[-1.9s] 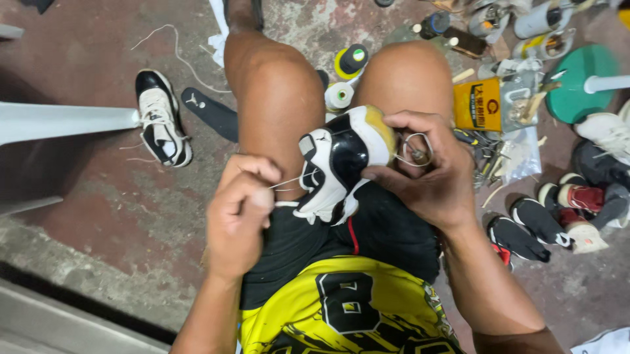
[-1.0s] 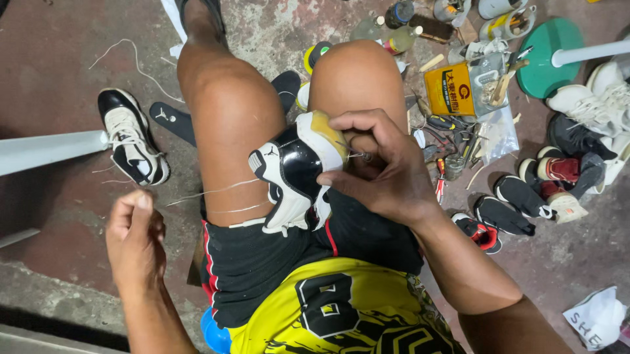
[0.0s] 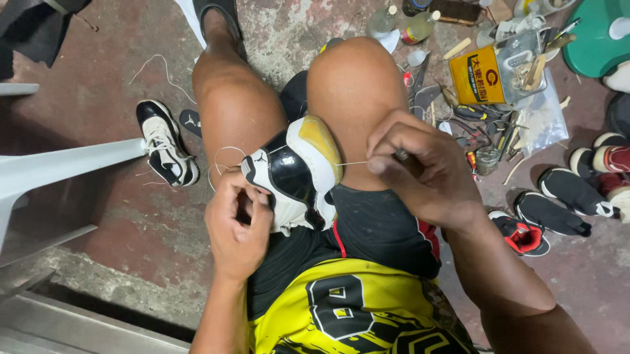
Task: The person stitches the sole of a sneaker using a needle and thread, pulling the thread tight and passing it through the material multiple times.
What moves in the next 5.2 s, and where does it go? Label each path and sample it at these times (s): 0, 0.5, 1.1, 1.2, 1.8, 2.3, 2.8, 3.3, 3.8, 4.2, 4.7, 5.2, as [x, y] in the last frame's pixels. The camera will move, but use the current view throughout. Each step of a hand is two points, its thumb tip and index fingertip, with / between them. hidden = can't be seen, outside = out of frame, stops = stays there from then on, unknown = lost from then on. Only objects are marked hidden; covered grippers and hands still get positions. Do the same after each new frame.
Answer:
black and white sneaker with yellowed sole: [293, 172] [291, 188] [296, 179] [298, 178] [301, 156] [311, 172] [303, 172] [300, 169] [295, 175] [294, 173] [302, 170] [305, 169]
brass-handled stitching awl: [402, 155] [325, 171] [357, 161] [362, 159] [377, 177] [390, 191] [343, 189] [338, 186] [341, 175] [344, 176] [343, 171] [348, 164]
white stitching thread: [354, 163] [367, 134] [222, 190] [219, 190] [389, 118] [378, 170] [358, 159] [358, 159] [358, 159] [358, 159] [358, 159] hidden
left hand: [261, 192]/[256, 194] [275, 205]/[272, 205] [311, 202]/[290, 194] [308, 199]/[290, 196] [300, 185]/[289, 162] [310, 196]/[300, 178] [300, 190]/[297, 172] [293, 184]/[294, 166] [289, 183]/[290, 163] [293, 186]/[289, 164] [306, 189]/[297, 169] [307, 187]/[300, 178]
right hand: [369, 162]/[382, 170] [303, 173]/[319, 179] [340, 133]/[344, 150] [363, 124]/[355, 147] [443, 112]/[425, 108] [390, 186]/[380, 166] [344, 185]/[319, 157] [345, 185]/[323, 159] [368, 195]/[342, 168] [370, 196]/[343, 167] [376, 191]/[348, 165] [372, 173]/[350, 159]

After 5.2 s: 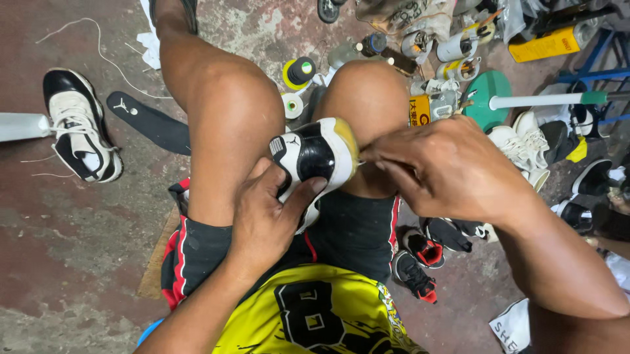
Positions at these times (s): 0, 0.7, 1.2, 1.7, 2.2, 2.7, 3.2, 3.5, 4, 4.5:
black and white sneaker with yellowed sole: [315, 165] [299, 167] [324, 174] [342, 187] [328, 180] [328, 166] [325, 170] [330, 163] stops
brass-handled stitching awl: [366, 162] [393, 165] [410, 167] [427, 187] [416, 181] [380, 175] [373, 180] [376, 178] [380, 175] [390, 173]
white stitching thread: hidden hidden [229, 188] [184, 199] [313, 210] hidden hidden hidden hidden [390, 172]
left hand: [319, 183]/[306, 174] [307, 187]/[299, 182] [207, 201]/[221, 204] [296, 211]/[281, 167] [279, 195]/[289, 203] [299, 180]/[291, 185] [308, 188]/[308, 190] [299, 186]/[303, 179] [302, 188]/[297, 194] [305, 180]/[308, 173]
right hand: [390, 171]/[369, 157] [351, 165]/[359, 162] [391, 168]/[390, 166] [395, 174]/[397, 174] [394, 174]/[395, 176] [384, 185]/[391, 178] [379, 189]/[386, 183] [383, 182]/[390, 178] [369, 185]/[399, 181] [369, 179]/[414, 182]

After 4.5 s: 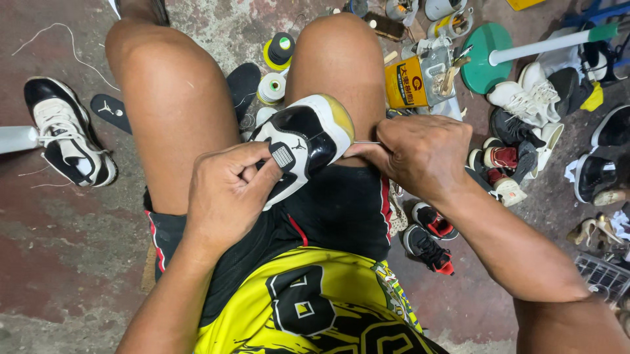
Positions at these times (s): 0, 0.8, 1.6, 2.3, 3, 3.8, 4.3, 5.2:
black and white sneaker with yellowed sole: [303, 146] [299, 143] [299, 114] [299, 114] [299, 114] [299, 114] [299, 114] [284, 145]
brass-handled stitching awl: [368, 144] [347, 143] [374, 155] [348, 158] [444, 149] hidden hidden [360, 129]
white stitching thread: [362, 142] hidden [345, 143] [340, 145] [372, 156] [338, 129] [366, 111] [351, 139]
left hand: [278, 161]/[281, 154] [270, 164]/[278, 164] [309, 176]/[302, 155] [338, 135]/[342, 122] [355, 167]/[366, 108] [363, 176]/[346, 84] [343, 171]/[341, 109] [270, 173]/[268, 168]
right hand: [347, 152]/[395, 150] [333, 163]/[367, 151] [368, 156]/[392, 155] [338, 169]/[350, 155] [396, 160]/[399, 156] [512, 78]/[499, 77] [369, 165]/[361, 131] [326, 158]/[325, 100]

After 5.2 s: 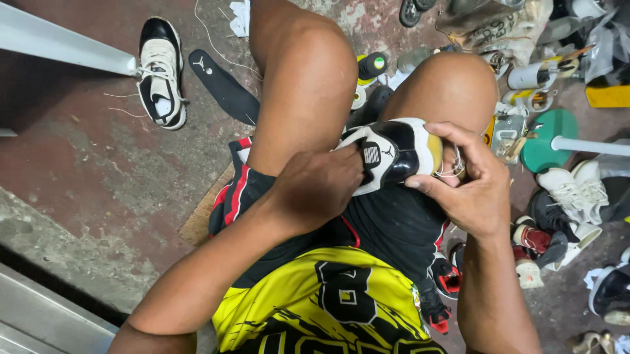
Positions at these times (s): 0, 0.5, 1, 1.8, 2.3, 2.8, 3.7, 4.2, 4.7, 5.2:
black and white sneaker with yellowed sole: [392, 155] [382, 150] [384, 144] [387, 151] [381, 146] [390, 148] [392, 140] [392, 140] [388, 141] [381, 142]
brass-handled stitching awl: [455, 167] [447, 166] [447, 161] [431, 170] hidden hidden [460, 192] [432, 164] [429, 161] [426, 157]
white stitching thread: [448, 174] [317, 147] [298, 132] [473, 135] [295, 115] [296, 127] [460, 137] stops
left hand: [358, 173]/[358, 168] [290, 151]/[268, 172] [218, 120]/[207, 101] [331, 146]/[314, 164] [332, 168]/[324, 161] [348, 184]/[330, 172] [378, 174]/[366, 156] [379, 177]/[368, 156] [381, 178]/[372, 160] [376, 178]/[370, 162]
right hand: [407, 180]/[433, 128] [397, 175]/[424, 121] [401, 171]/[429, 115] [403, 190]/[432, 148] [464, 165]/[452, 180] [457, 134]/[440, 148] [437, 177]/[431, 156] [443, 187]/[437, 157] [443, 176]/[445, 157] [445, 171]/[445, 163]

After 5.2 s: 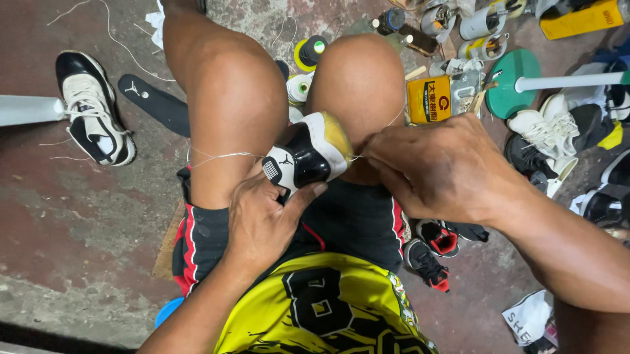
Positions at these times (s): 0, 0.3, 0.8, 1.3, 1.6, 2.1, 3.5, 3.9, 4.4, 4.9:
black and white sneaker with yellowed sole: [307, 154] [303, 152] [321, 164] [332, 169] [333, 162] [335, 163] [321, 166] [326, 164] [323, 161] [321, 163]
brass-handled stitching awl: [359, 156] [368, 157] [382, 159] [428, 167] [429, 163] [393, 168] [372, 175] [381, 174] [418, 157] [432, 168]
white stitching thread: [226, 155] [226, 155] [252, 199] [177, 192] [281, 199] hidden [416, 131] [415, 124] [393, 157] [379, 159]
left hand: [319, 186]/[311, 170] [317, 186]/[310, 173] [216, 204]/[223, 206] [286, 208]/[273, 177] [243, 218]/[242, 217] [294, 178]/[299, 168] [305, 196]/[311, 194] [298, 195]/[298, 199] [303, 187]/[315, 179] [258, 187]/[257, 167]
right hand: [381, 166]/[378, 159] [354, 159]/[357, 153] [385, 166]/[391, 159] [409, 167]/[406, 162] [404, 162]/[405, 159] [398, 170]/[399, 164] [371, 188]/[382, 179] [369, 188]/[394, 176] [382, 178]/[448, 170] [412, 173]/[467, 174]

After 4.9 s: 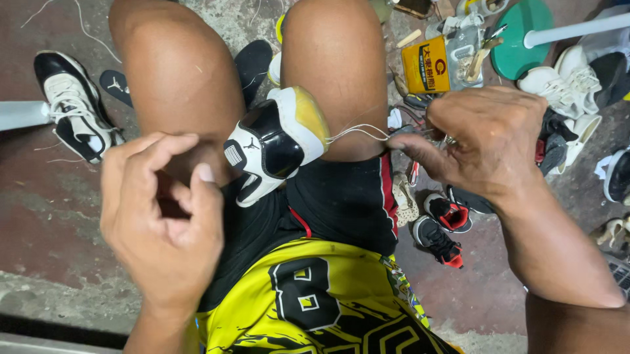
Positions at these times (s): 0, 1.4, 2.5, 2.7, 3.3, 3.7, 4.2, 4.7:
black and white sneaker with yellowed sole: [278, 143] [278, 143] [278, 143] [278, 143] [300, 144] [290, 146] [294, 147] [296, 144]
brass-handled stitching awl: [411, 134] [430, 162] [370, 173] [368, 164] [362, 135] [355, 139] [362, 138] [384, 161]
white stitching thread: [356, 131] [358, 170] [356, 153] [355, 155] [353, 136] [233, 175] [211, 166] [191, 137]
left hand: [217, 169]/[210, 147] [356, 185]/[366, 103] [387, 189]/[362, 77] [328, 189]/[323, 136] [276, 172]/[270, 160] [208, 187]/[185, 222] [114, 174]/[100, 178] [260, 172]/[242, 180]
right hand: [390, 142]/[450, 136] [389, 167]/[396, 165] [400, 160]/[390, 139] [398, 158]/[376, 135] [315, 169]/[314, 98] [311, 170]/[314, 100] [317, 166]/[321, 94] [381, 192]/[383, 98]

